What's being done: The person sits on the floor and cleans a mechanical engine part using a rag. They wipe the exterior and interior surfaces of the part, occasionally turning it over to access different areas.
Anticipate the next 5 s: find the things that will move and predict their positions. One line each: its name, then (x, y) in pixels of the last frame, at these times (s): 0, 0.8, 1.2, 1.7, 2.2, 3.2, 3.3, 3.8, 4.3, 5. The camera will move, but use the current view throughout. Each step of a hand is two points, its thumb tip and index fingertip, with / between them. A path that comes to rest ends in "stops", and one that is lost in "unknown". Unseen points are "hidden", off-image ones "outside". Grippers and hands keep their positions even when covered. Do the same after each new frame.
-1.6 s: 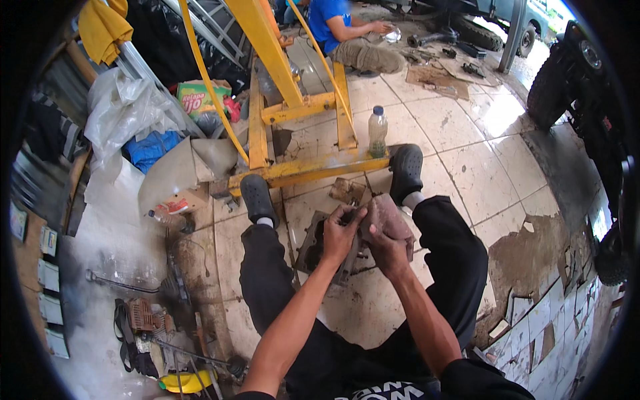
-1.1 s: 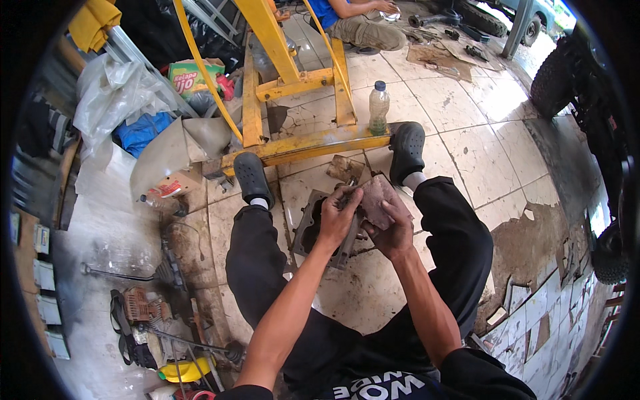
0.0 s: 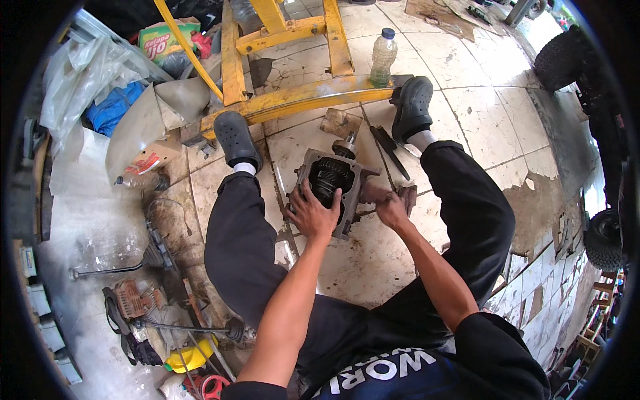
pinkish-brown rag: (375, 193) (372, 190) (367, 199) (368, 198) (370, 197) (373, 194) (378, 188) (374, 195) (388, 195) (368, 203)
right hand: (378, 206)/(371, 181) (366, 208)/(370, 179) (363, 217)/(367, 190) (361, 215)/(365, 188) (363, 215)/(369, 187) (370, 202)/(374, 191) (369, 200)/(376, 183) (369, 204)/(372, 192) (379, 204)/(385, 184) (361, 217)/(366, 187)

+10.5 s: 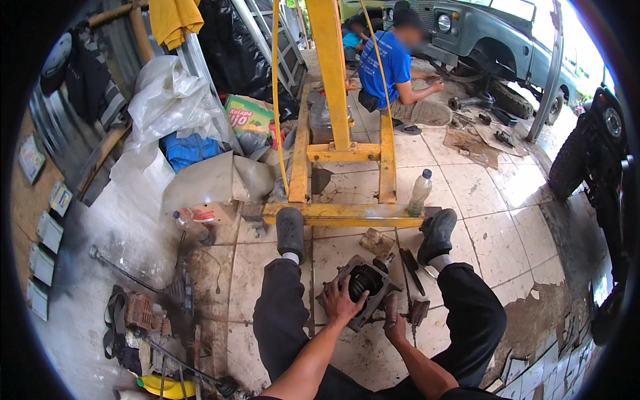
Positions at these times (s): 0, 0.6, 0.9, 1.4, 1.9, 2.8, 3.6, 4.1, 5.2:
pinkish-brown rag: (391, 307) (383, 313) (385, 313) (405, 305) (387, 306) (376, 315) stops
right hand: (385, 318)/(394, 298) (384, 324)/(383, 300) (382, 320)/(384, 300) (394, 309)/(401, 294) (371, 319)/(390, 299) (372, 325)/(383, 304) stops

